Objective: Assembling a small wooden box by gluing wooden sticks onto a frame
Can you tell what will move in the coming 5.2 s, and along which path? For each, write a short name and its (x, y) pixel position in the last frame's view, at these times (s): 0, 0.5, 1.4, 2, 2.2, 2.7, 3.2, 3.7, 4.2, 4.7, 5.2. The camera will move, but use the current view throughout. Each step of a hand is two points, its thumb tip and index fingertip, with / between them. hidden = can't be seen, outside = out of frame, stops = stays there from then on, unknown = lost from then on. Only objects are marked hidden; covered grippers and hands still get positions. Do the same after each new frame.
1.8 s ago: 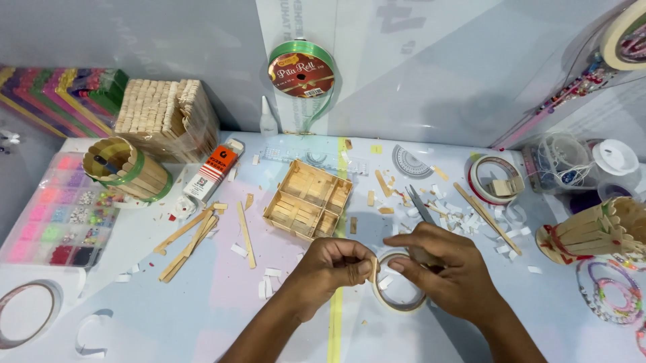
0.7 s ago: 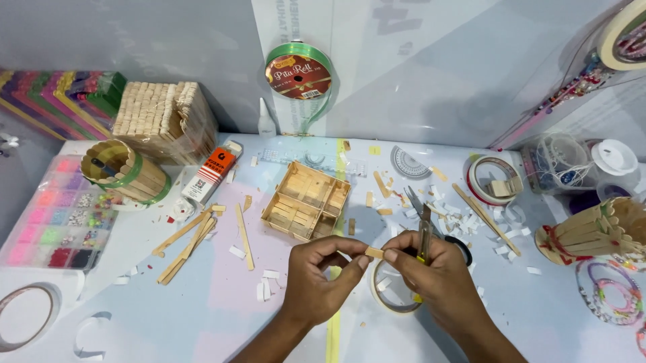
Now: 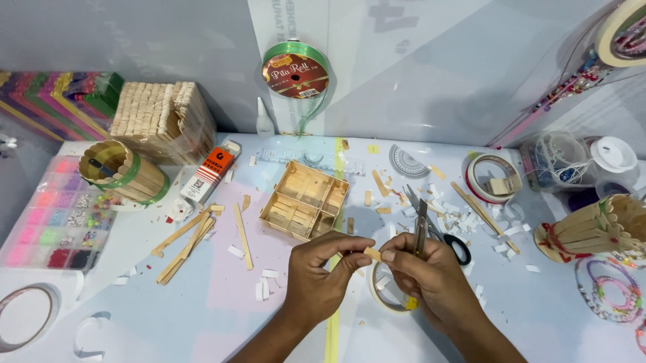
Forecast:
utility knife with yellow trim: (419, 245) (422, 243) (416, 248) (414, 266) (414, 265) (412, 265) (420, 250) (418, 243) (410, 252) (413, 250) (393, 256)
left hand: (370, 254)/(372, 243) (366, 250)/(367, 232) (367, 250)/(369, 241) (365, 249)/(367, 240) (366, 249)/(369, 240) (358, 244)/(369, 239) (361, 245)/(365, 236) (367, 255)/(368, 250) (374, 268)/(373, 266) (377, 265)/(374, 263) (359, 252)/(361, 244)
right hand: (385, 255)/(382, 259) (388, 250)/(388, 252) (382, 255)/(378, 256) (374, 263)/(375, 258) (374, 263)/(377, 256) (376, 261)/(380, 252) (377, 254)/(379, 254) (384, 249)/(384, 257) (377, 262)/(379, 269) (379, 257)/(384, 267) (382, 263)/(374, 245)

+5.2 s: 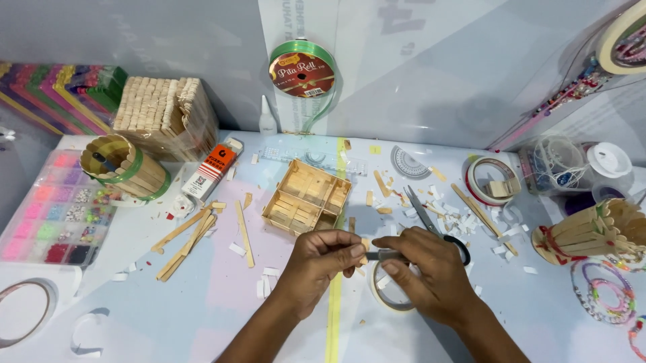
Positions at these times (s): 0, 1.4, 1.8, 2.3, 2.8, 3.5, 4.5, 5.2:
short wooden stick piece: (364, 251) (360, 247) (360, 247) (360, 247) (357, 245) (353, 245) (344, 227) (364, 239)
utility knife with yellow trim: (396, 255) (387, 263) (386, 263) (386, 263) (384, 262) (378, 262) (385, 242) (398, 249)
left hand: (362, 251)/(363, 243) (357, 246)/(362, 241) (356, 246)/(361, 241) (357, 246)/(361, 241) (356, 244)/(357, 247) (354, 246)/(353, 250) (345, 230)/(345, 222) (363, 242)/(361, 240)
right hand: (385, 262)/(377, 244) (372, 268)/(373, 244) (370, 269)/(372, 244) (371, 269)/(372, 243) (366, 268)/(374, 241) (360, 268)/(376, 248) (388, 251)/(372, 238) (367, 255)/(374, 262)

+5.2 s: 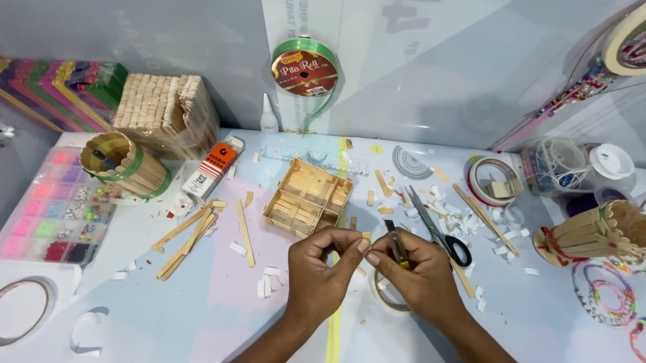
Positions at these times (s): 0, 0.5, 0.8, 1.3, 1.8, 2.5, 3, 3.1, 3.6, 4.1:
short wooden stick piece: (365, 239) (377, 252) (378, 262) (372, 272) (367, 256) (366, 254) (368, 257) (373, 269) (374, 261) (373, 260)
utility knife with yellow trim: (399, 249) (413, 260) (406, 283) (414, 302) (399, 263) (394, 264) (394, 261) (399, 256) (394, 265) (394, 263)
left hand: (365, 242)/(362, 241) (377, 254)/(376, 249) (369, 252)/(372, 250) (374, 266)/(373, 267) (364, 251)/(370, 256) (365, 253)/(366, 260) (367, 255)/(370, 262) (375, 266)/(374, 274) (371, 257)/(371, 263) (371, 259)/(372, 262)
right hand: (368, 255)/(375, 262) (380, 259)/(382, 253) (398, 266)/(394, 257) (395, 266)/(384, 262) (386, 269)/(398, 254) (368, 270)/(392, 253) (370, 268)/(393, 250) (377, 260)/(399, 245) (374, 272)/(392, 254) (370, 269)/(392, 251)

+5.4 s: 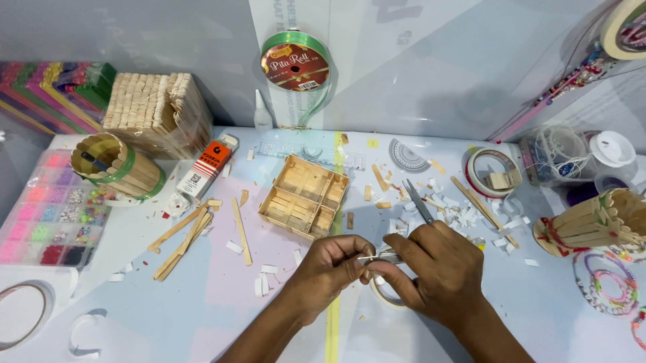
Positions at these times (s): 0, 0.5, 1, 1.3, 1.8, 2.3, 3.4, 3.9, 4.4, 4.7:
short wooden stick piece: (370, 261) (371, 250) (361, 240) (360, 240) (361, 242) (362, 243) (364, 247) stops
utility knife with yellow trim: (392, 256) (408, 224) (397, 231) (388, 246) (385, 253) (385, 251) (388, 258) (389, 255) stops
left hand: (370, 258)/(373, 266) (369, 248)/(372, 251) (357, 237)/(359, 242) (357, 238)/(361, 238) (359, 241)/(365, 241) (359, 242)/(365, 245) (361, 245)/(365, 250) (364, 250)/(367, 251) stops
right hand: (370, 264)/(389, 242) (413, 225)/(403, 226) (398, 227)/(381, 237) (379, 253)/(376, 239) (367, 257)/(378, 237) (365, 256)/(380, 236) (369, 263)/(382, 244) (368, 259)/(383, 241) stops

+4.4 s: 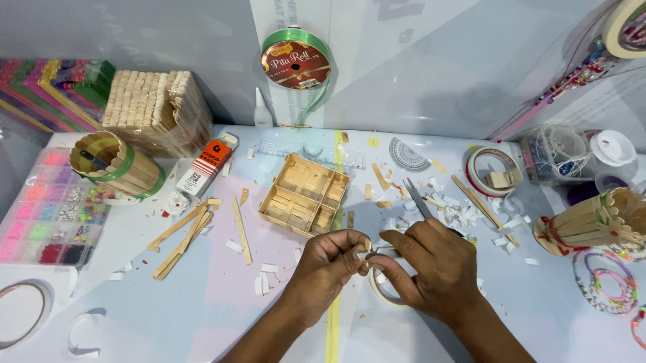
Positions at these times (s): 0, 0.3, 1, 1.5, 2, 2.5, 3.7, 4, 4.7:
short wooden stick piece: (367, 248) (368, 249) (369, 260) (365, 249) (368, 250) (369, 252) (369, 253) (367, 252) (372, 266)
utility knife with yellow trim: (390, 251) (390, 251) (402, 243) (387, 260) (391, 255) (391, 254) (389, 261) (388, 260) (396, 253)
left hand: (366, 249)/(370, 250) (367, 252)/(371, 250) (369, 253)/(373, 258) (365, 248)/(363, 255) (369, 255)/(371, 252) (369, 256)/(371, 253) (368, 250)/(370, 253) (367, 251)/(368, 254) (374, 259)/(380, 260)
right hand: (370, 256)/(385, 238) (371, 257)/(385, 237) (390, 246)/(399, 229) (367, 265)/(382, 244) (371, 258)/(386, 239) (372, 257)/(387, 238) (371, 265)/(384, 244) (367, 265)/(382, 244) (375, 256)/(391, 235)

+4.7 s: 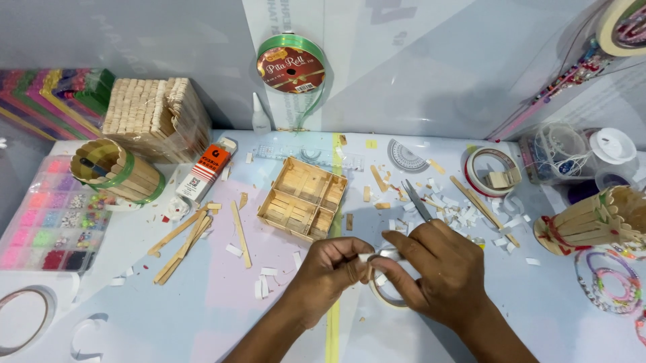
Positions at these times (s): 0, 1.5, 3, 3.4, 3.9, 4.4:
short wooden stick piece: (369, 268) (368, 251) (369, 269) (371, 257) (365, 255) (358, 251)
utility knife with yellow trim: (393, 255) (407, 277) (420, 295) (414, 290) (402, 290) (406, 247)
left hand: (371, 261)/(378, 262) (361, 245)/(365, 250) (364, 263)/(380, 267) (365, 257)/(366, 248) (366, 246)/(369, 252) (356, 246)/(359, 249)
right hand: (372, 258)/(388, 237) (366, 264)/(373, 236) (365, 281)/(375, 249) (368, 266)/(375, 242) (366, 259)/(374, 243) (398, 255)/(393, 239)

